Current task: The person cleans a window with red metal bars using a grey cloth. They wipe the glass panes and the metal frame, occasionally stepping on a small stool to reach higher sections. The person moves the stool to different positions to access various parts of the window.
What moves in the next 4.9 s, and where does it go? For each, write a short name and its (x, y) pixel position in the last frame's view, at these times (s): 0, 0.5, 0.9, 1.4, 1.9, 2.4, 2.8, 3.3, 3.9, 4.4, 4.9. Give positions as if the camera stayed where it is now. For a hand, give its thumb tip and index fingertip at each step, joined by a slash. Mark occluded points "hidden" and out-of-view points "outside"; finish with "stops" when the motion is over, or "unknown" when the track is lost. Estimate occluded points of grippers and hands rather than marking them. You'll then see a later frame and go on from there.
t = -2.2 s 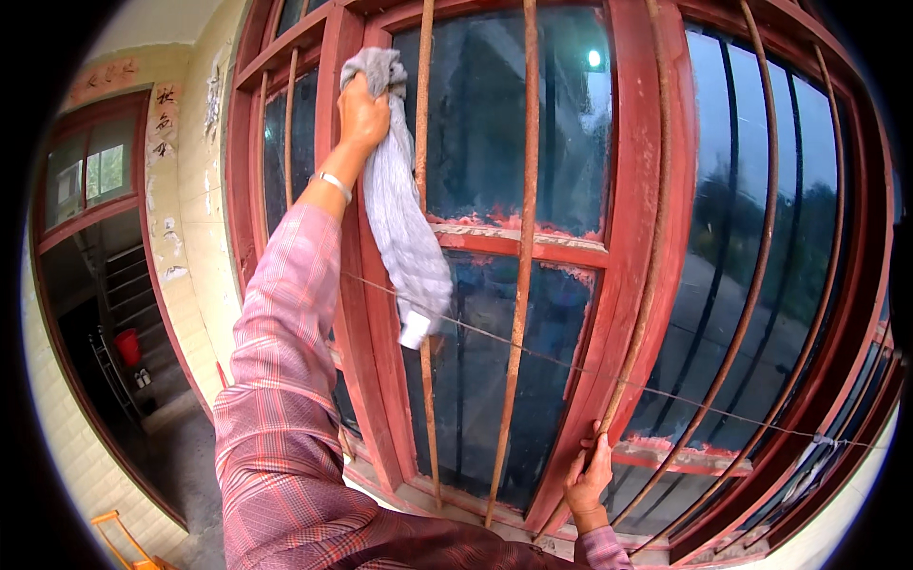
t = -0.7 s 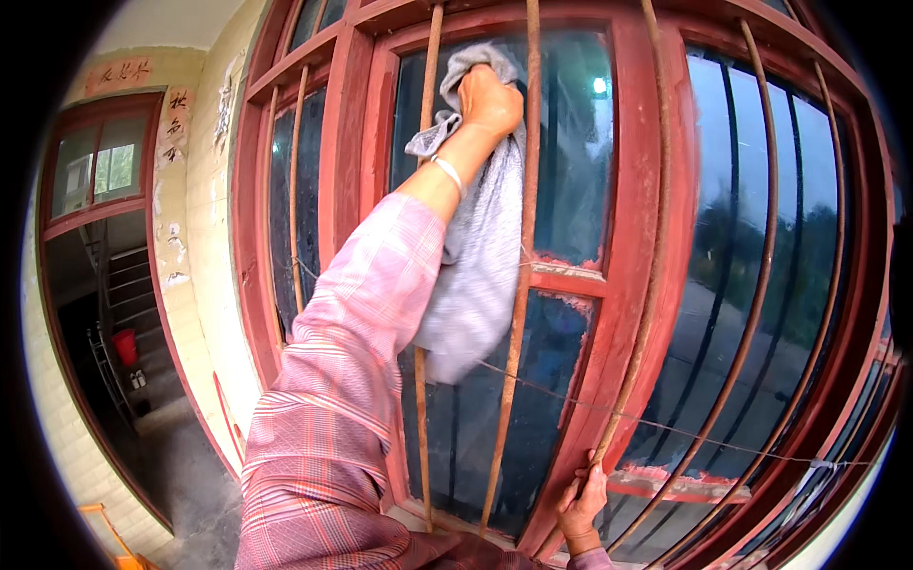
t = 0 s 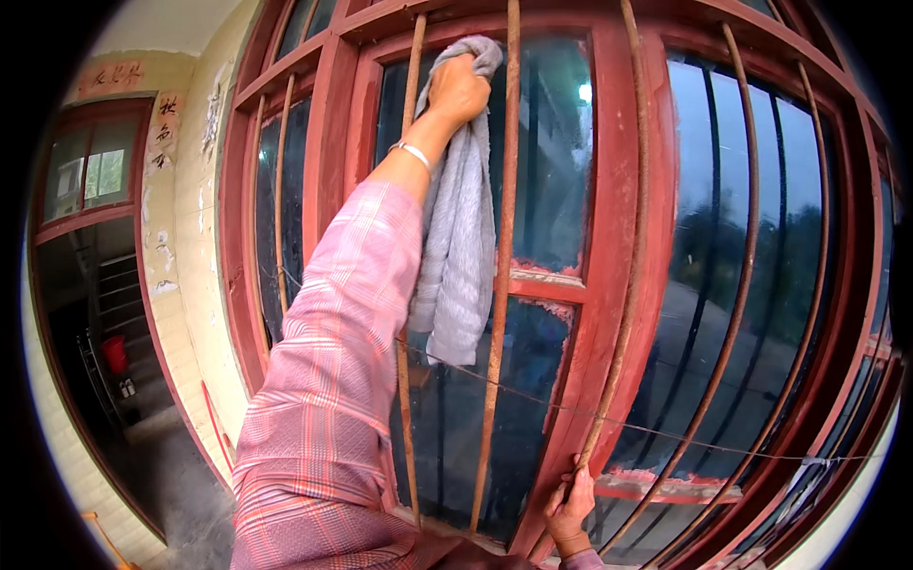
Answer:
grey cloth: (459, 207) (564, 221) (598, 227) (498, 245) (364, 284) (467, 272) (468, 296) (459, 268) (560, 360) (337, 247) (276, 357)
left hand: (477, 73)/(472, 63) (564, 34)/(551, 18) (587, 83)/(578, 74) (457, 32)/(471, 13) (378, 114)/(397, 120) (490, 106)/(523, 124) (510, 170)/(510, 189) (481, 56)/(494, 52) (570, 206)/(581, 212) (286, 37)/(316, 27) (224, 221)/(255, 216)

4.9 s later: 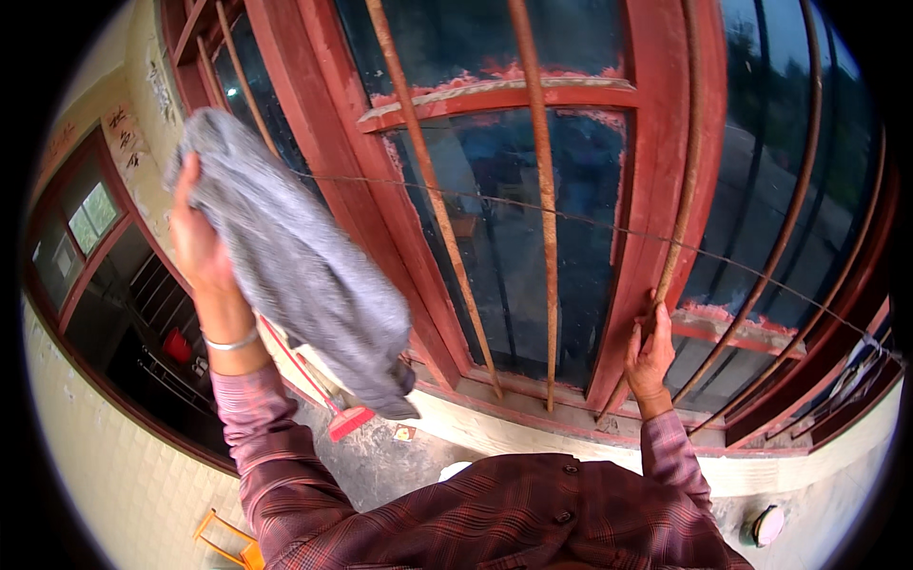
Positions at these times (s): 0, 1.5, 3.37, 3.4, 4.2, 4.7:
grey cloth: (300, 264) (520, 390) (374, 85) (375, 83) (399, 69) (437, 99)
left hand: (192, 161)/(222, 135) (447, 371)/(455, 367) outside outside outside outside
right hand: (641, 328)/(658, 303) (582, 361)/(575, 347) (629, 317)/(669, 294) (630, 317)/(669, 294) (625, 320)/(661, 295) (635, 316)/(666, 292)

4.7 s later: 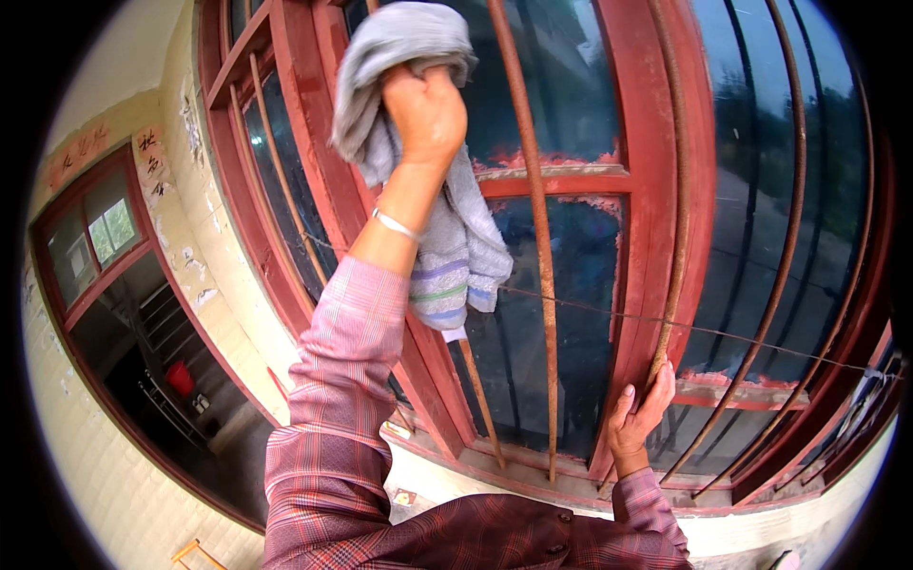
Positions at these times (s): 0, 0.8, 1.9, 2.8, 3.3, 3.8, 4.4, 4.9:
grey cloth: (449, 185) (590, 193) (482, 111) (397, 201) (315, 228) (304, 362) (556, 297) (569, 264)
left hand: (438, 53)/(423, 32) (638, 154)/(648, 131) outside (365, 108)/(357, 98) (175, 125)/(189, 124) (317, 366)/(302, 342) (528, 298)/(538, 285) (484, 217)/(525, 196)

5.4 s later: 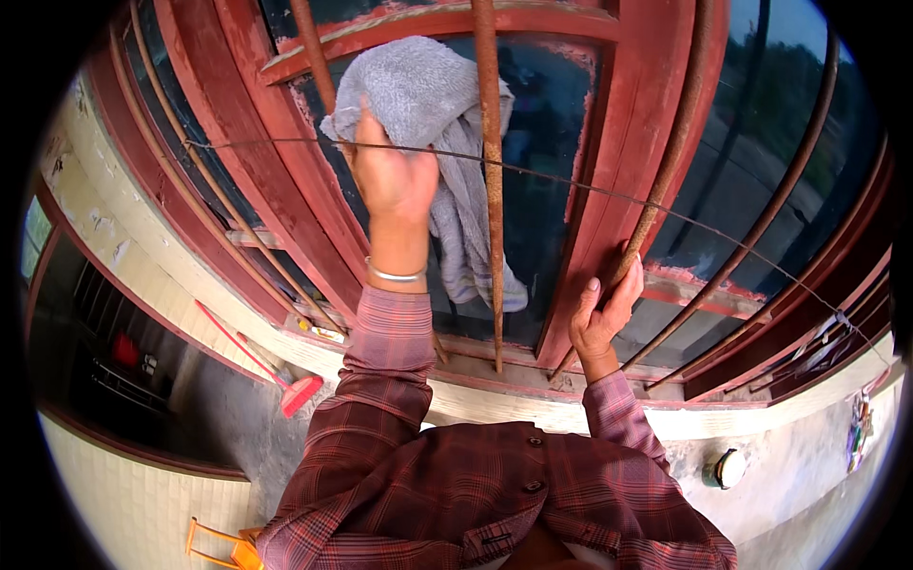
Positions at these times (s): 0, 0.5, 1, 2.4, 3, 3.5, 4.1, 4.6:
grey cloth: (442, 135) (425, 197) (415, 311) (551, 170) (547, 245) (538, 345) (338, 281) (382, 234)
left hand: (368, 112)/(385, 89) (396, 196)/(393, 172) (433, 348)/(426, 306) (392, 203)/(385, 183) (393, 201)/(393, 182) (400, 223)/(366, 201) (308, 267)/(293, 244) (363, 211)/(346, 185)
right hand: (597, 282)/(634, 257) (597, 277)/(636, 253) (592, 278)/(638, 254) (543, 192)/(584, 139) (546, 268)/(577, 222) (563, 342)/(569, 309) (539, 356)/(532, 332) (623, 331)/(621, 311)

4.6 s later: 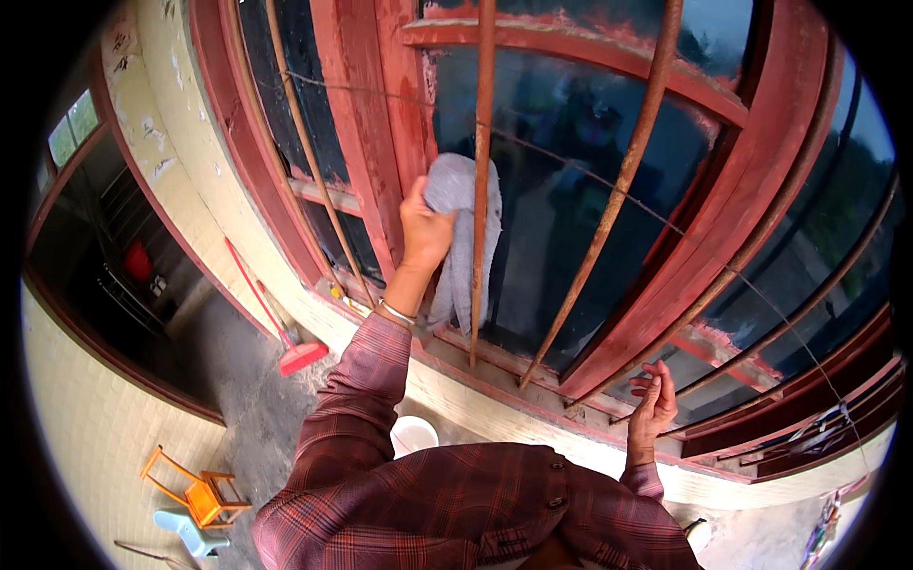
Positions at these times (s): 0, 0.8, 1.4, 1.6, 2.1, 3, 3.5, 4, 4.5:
grey cloth: (465, 225) (513, 151) (478, 192) (454, 219) (463, 204) (509, 332) (514, 288) (470, 325) (552, 414)
left hand: (452, 197)/(442, 167) (440, 105)/(476, 86) (435, 141)/(450, 125) (420, 177)/(429, 161) (420, 196)/(423, 153) (498, 330)/(504, 321) (509, 285)/(502, 273) (444, 323)/(446, 290) (544, 402)/(560, 386)
right hand: (657, 378)/(659, 359) (643, 354)/(647, 343) (645, 352)/(641, 349) (643, 348)/(640, 347) (644, 350)/(643, 350) (644, 349)/(641, 344) (646, 347)/(643, 343) (630, 381)/(639, 365) (545, 442)/(546, 427)

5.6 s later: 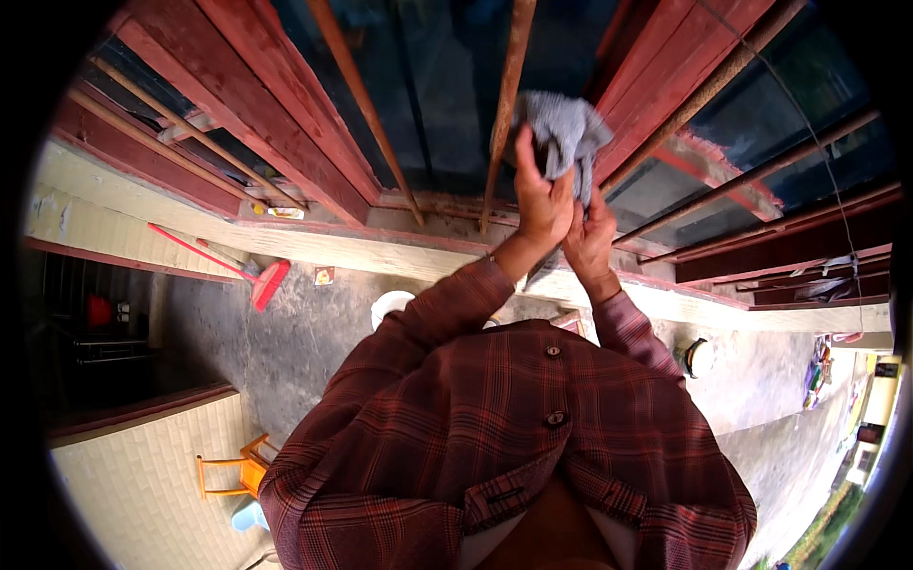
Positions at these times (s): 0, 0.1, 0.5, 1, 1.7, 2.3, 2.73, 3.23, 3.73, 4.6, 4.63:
grey cloth: (564, 142) (546, 176) (527, 154) (531, 237) (335, 120) (365, 148) (398, 191) (395, 218) (447, 268) (441, 197) (442, 195)
left hand: (571, 159)/(532, 126) (554, 186)/(519, 163) (547, 176)/(504, 153) (525, 227)/(533, 219) (323, 78)/(295, 71) (350, 131)/(338, 127) (394, 169)/(380, 170) (375, 209)/(366, 205) (424, 252)/(443, 244) (453, 205)/(429, 188) (455, 206)/(432, 187)
right hand: (574, 199)/(573, 181) (567, 222)/(565, 208) (558, 204)/(554, 185) (545, 261)/(540, 244) (372, 174)/(367, 169) (403, 206)/(399, 191) (414, 216)/(411, 201) (434, 239)/(425, 227) (448, 269)/(437, 255) (557, 303)/(549, 294) (557, 302)/(548, 293)

